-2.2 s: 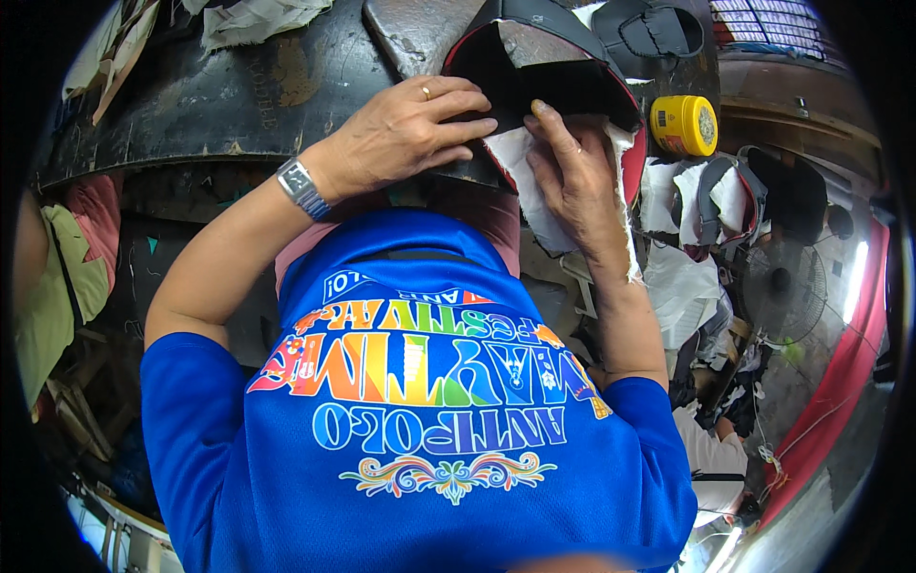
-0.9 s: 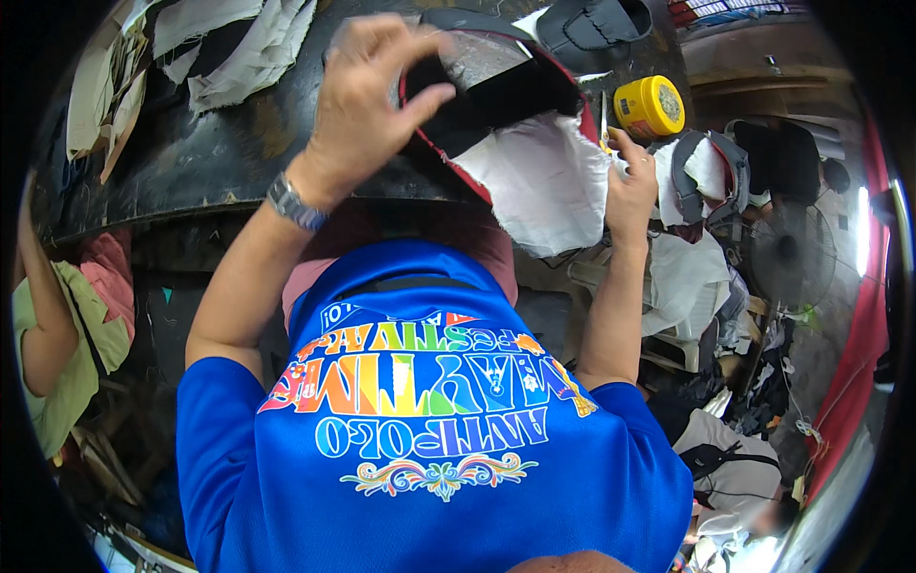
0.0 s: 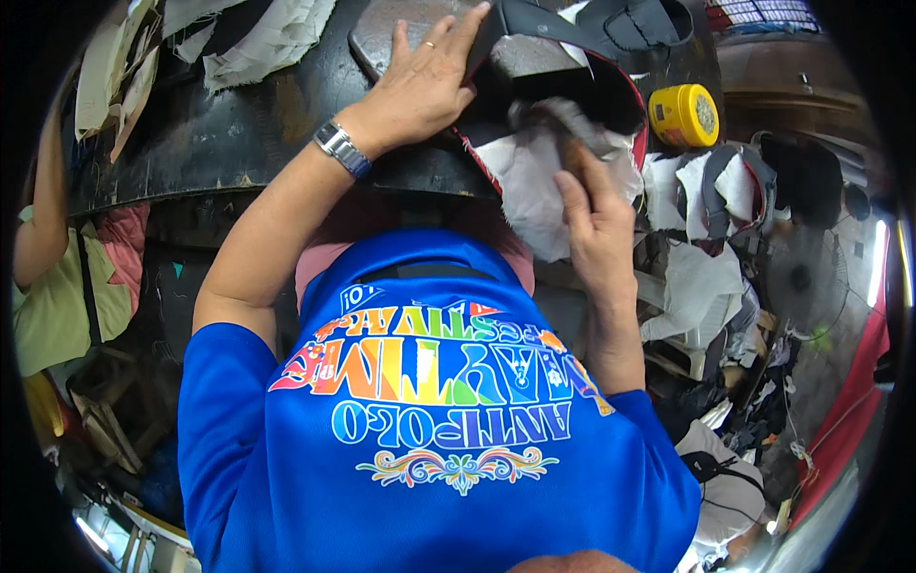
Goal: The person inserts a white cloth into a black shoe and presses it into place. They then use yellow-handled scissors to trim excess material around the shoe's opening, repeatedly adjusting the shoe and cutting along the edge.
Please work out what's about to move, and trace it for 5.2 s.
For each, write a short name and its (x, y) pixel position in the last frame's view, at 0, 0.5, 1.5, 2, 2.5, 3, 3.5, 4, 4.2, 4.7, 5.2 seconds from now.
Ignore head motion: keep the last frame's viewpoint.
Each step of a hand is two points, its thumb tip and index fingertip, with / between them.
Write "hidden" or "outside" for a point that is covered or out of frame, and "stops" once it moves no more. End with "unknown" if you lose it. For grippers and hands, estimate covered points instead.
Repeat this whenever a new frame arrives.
black shoe upper with white lining: (551, 100) (553, 95) (517, 109) (507, 111) (396, 53) (441, 85) (547, 42) (636, 32) (655, 20) (635, 12) (635, 12)
wooden-handled hammer: (572, 146) (553, 158) (571, 141) (571, 147) (631, 159) (623, 157) (614, 156) stops
left hand: (459, 81)/outside (452, 84)/(461, 2) (481, 69)/outside (490, 73)/(462, 3) (356, 9)/outside (520, 191)/(570, 168) (393, 135)/(382, 89) (407, 148)/(412, 114) (405, 149)/(411, 114) (406, 146)/(416, 110) (432, 134)/(461, 104)
right hand: (559, 180)/(569, 155) (524, 191)/(530, 156) (560, 166)/(573, 136) (567, 161)/(580, 126) (614, 153)/(632, 137) (572, 93)/(616, 49) (672, 3)/outside (719, 8)/outside (729, 2)/outside outside (515, 131)/(440, 126)

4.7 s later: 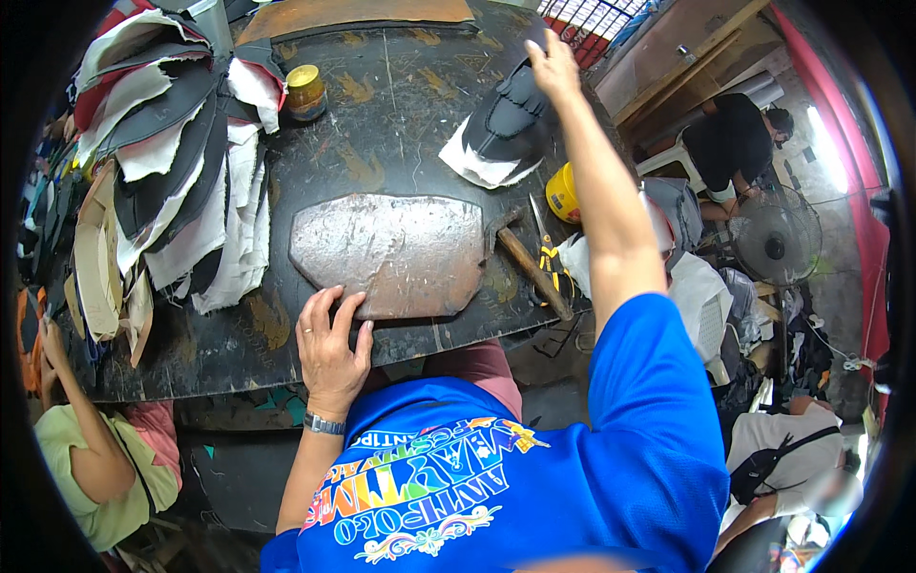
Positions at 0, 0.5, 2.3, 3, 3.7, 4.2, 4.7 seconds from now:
left hand: (363, 328)/(359, 300) (372, 323)/(385, 290) (384, 331)/(395, 336) (387, 332)/(382, 325) (403, 345)/(398, 334) (391, 343)/(389, 337) (380, 333)/(383, 332)
right hand: (527, 45)/(544, 33) (427, 301)/(375, 316) (395, 372)/(384, 353) (398, 350)/(391, 331) (399, 342)/(388, 331) (403, 348)/(393, 332) (410, 327)/(397, 324)

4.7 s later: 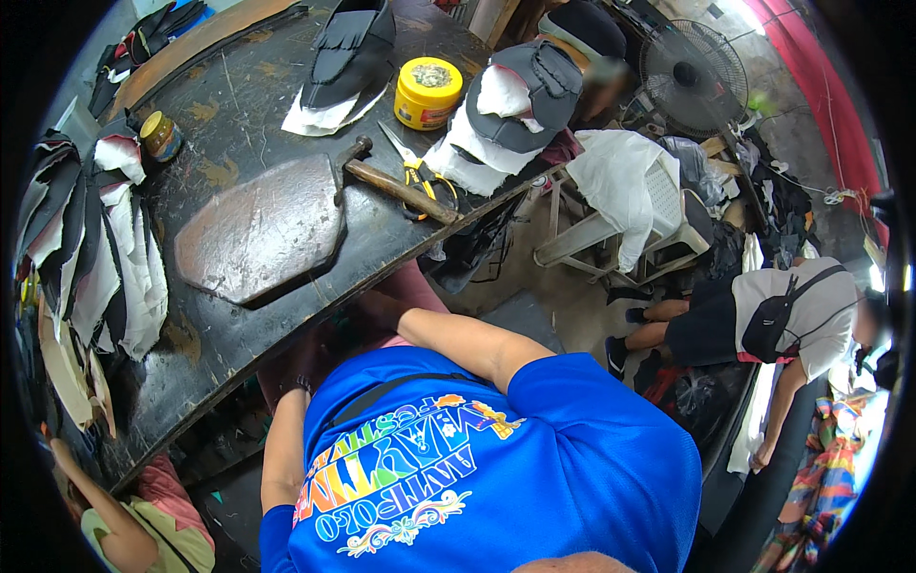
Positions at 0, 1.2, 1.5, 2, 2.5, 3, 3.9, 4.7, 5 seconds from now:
left hand: (317, 321)/(324, 319) (326, 325)/(316, 310) (327, 328)/(316, 316) (322, 328)/(324, 317) (325, 329)/(325, 318) (330, 330)/(330, 320) (339, 314)/(347, 308) (334, 325)/(329, 313) (331, 330)/(327, 317)
right hand: (337, 303)/(326, 306) (330, 320)/(325, 316) (328, 322)/(320, 320) (332, 339)/(327, 333) (330, 330)/(324, 324) (337, 316)/(330, 317) (322, 306)/(313, 314) (326, 323)/(320, 309) (338, 354)/(326, 341)

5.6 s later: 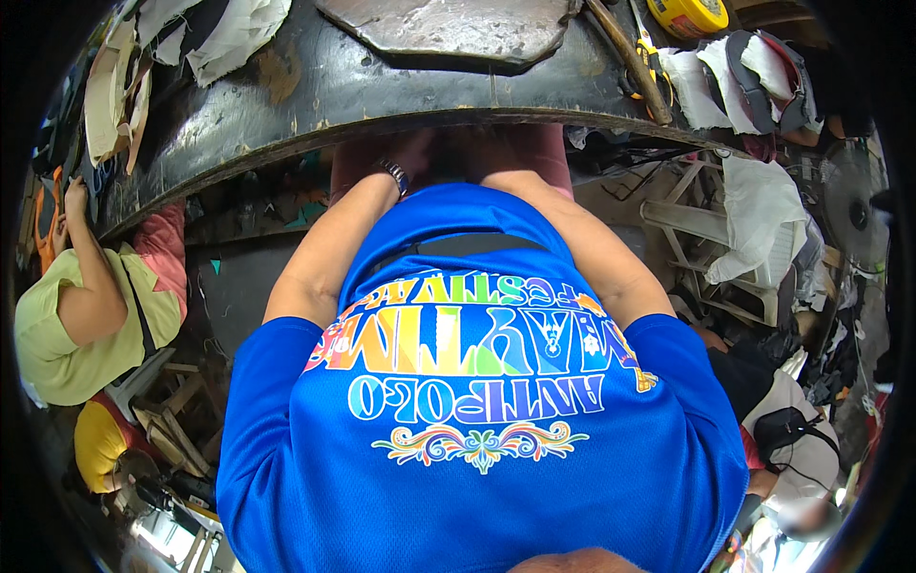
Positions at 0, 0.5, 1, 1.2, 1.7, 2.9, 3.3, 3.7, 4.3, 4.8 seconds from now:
left hand: (444, 140)/(442, 119) (432, 121)/(445, 124) (441, 125)/(454, 123) (441, 135)/(447, 122) (444, 140)/(449, 123) (461, 141)/(453, 130) (452, 129)/(446, 123) (452, 129)/(451, 125) (451, 130)/(458, 127) (433, 141)/(437, 125)
right hand: (462, 162)/(452, 131) (459, 159)/(448, 129) (461, 130)/(450, 125) (444, 143)/(443, 121) (461, 128)/(449, 124) (489, 113)/(475, 116) (481, 117)/(470, 119) (472, 126)/(470, 114) (487, 119)/(469, 117) (446, 138)/(441, 125)

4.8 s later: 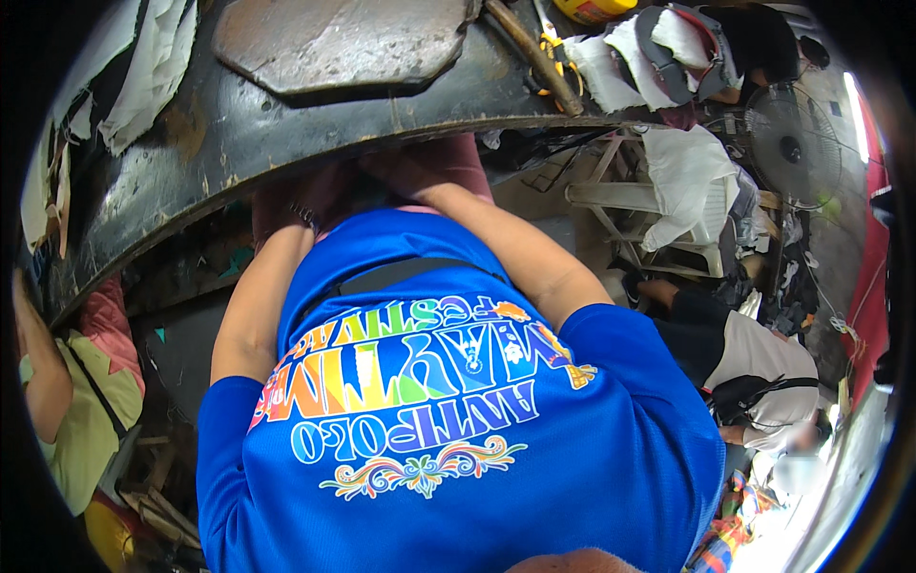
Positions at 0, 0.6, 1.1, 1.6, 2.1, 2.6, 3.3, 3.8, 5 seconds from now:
left hand: (346, 169)/(349, 151) (345, 152)/(334, 142) (356, 175)/(357, 164) (365, 169)/(369, 168) (363, 177)/(358, 165) (349, 169)/(353, 166) (349, 163)/(341, 161) (353, 163)/(370, 152) (345, 162)/(349, 158)
right hand: (358, 164)/(353, 151) (354, 173)/(346, 160) (383, 142)/(365, 145) (344, 172)/(332, 175) (350, 175)/(339, 173) (332, 195)/(323, 182) (356, 154)/(335, 165) (374, 151)/(354, 155) (381, 202)/(374, 182)

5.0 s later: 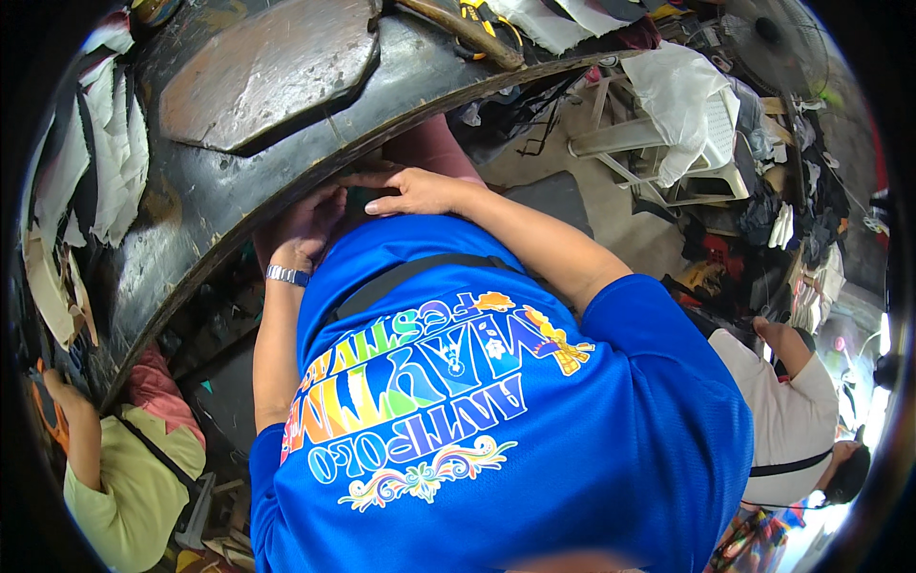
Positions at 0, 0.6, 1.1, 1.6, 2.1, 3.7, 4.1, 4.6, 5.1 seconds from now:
left hand: (326, 185)/(330, 179) (371, 225)/(378, 232) (343, 184)/(344, 175) (276, 147)/(315, 111) (207, 163)/(305, 168) (257, 174)/(268, 178) (277, 172)/(281, 165) (246, 151)/(240, 137) (243, 156)/(249, 152)
right hand: (367, 212)/(358, 194) (448, 139)/(397, 120) (485, 90)/(360, 120) (345, 196)/(288, 138) (312, 301)/(258, 161) (311, 244)/(261, 154) (360, 37)/(278, 99) (292, 238)/(252, 131) (267, 186)/(257, 128)

